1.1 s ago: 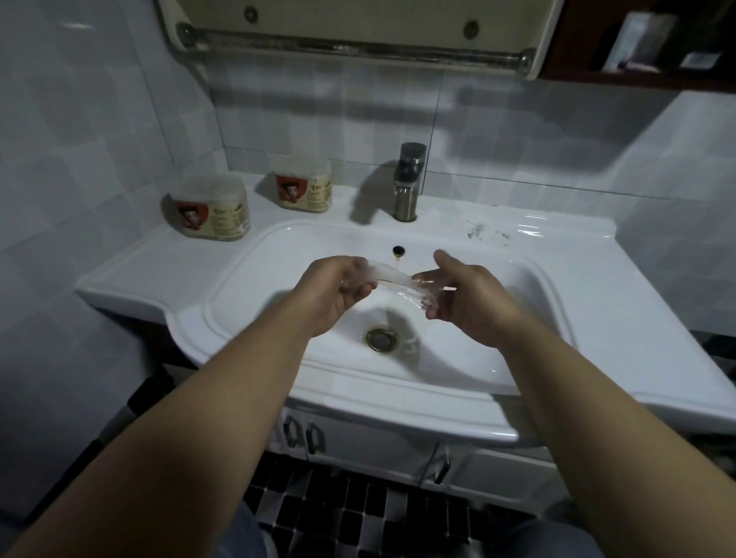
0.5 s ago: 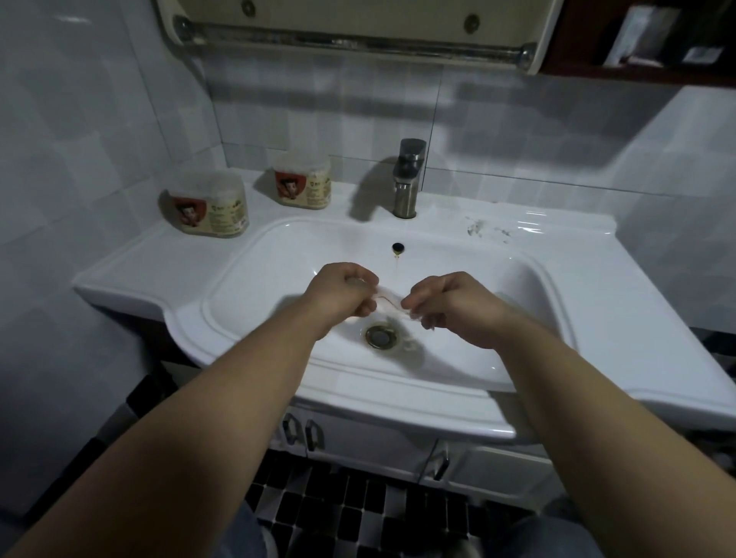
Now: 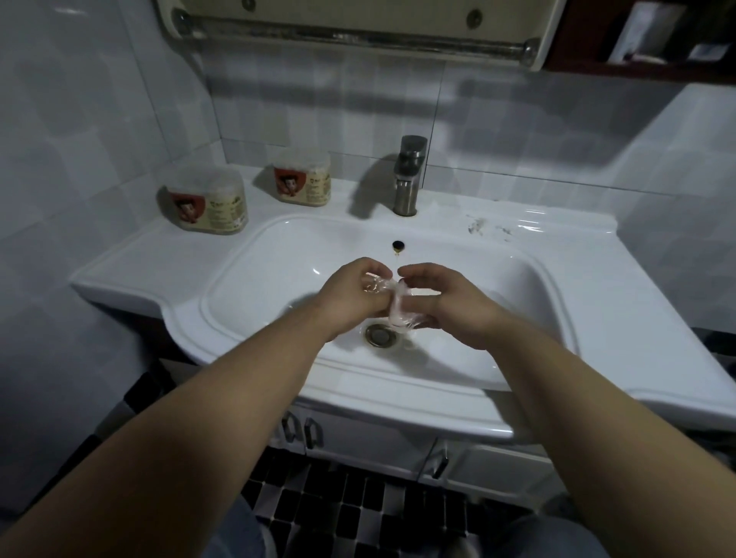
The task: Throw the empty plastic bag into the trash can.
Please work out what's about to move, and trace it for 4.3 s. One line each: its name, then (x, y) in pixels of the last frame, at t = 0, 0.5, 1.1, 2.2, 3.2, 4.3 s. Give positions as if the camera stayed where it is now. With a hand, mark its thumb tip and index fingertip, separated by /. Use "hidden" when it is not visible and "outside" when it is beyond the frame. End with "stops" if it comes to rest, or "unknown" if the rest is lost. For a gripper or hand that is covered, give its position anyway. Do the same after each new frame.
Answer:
clear plastic bag: (394, 300) (412, 302) (397, 293) (571, 296) outside outside
left hand: (399, 296)/(391, 281) (411, 297)/(412, 298) (390, 297)/(389, 287) (515, 292)/(523, 278) outside outside
right hand: (398, 307)/(395, 287) (416, 297)/(416, 292) (396, 299)/(403, 291) (547, 293)/(572, 292) outside outside

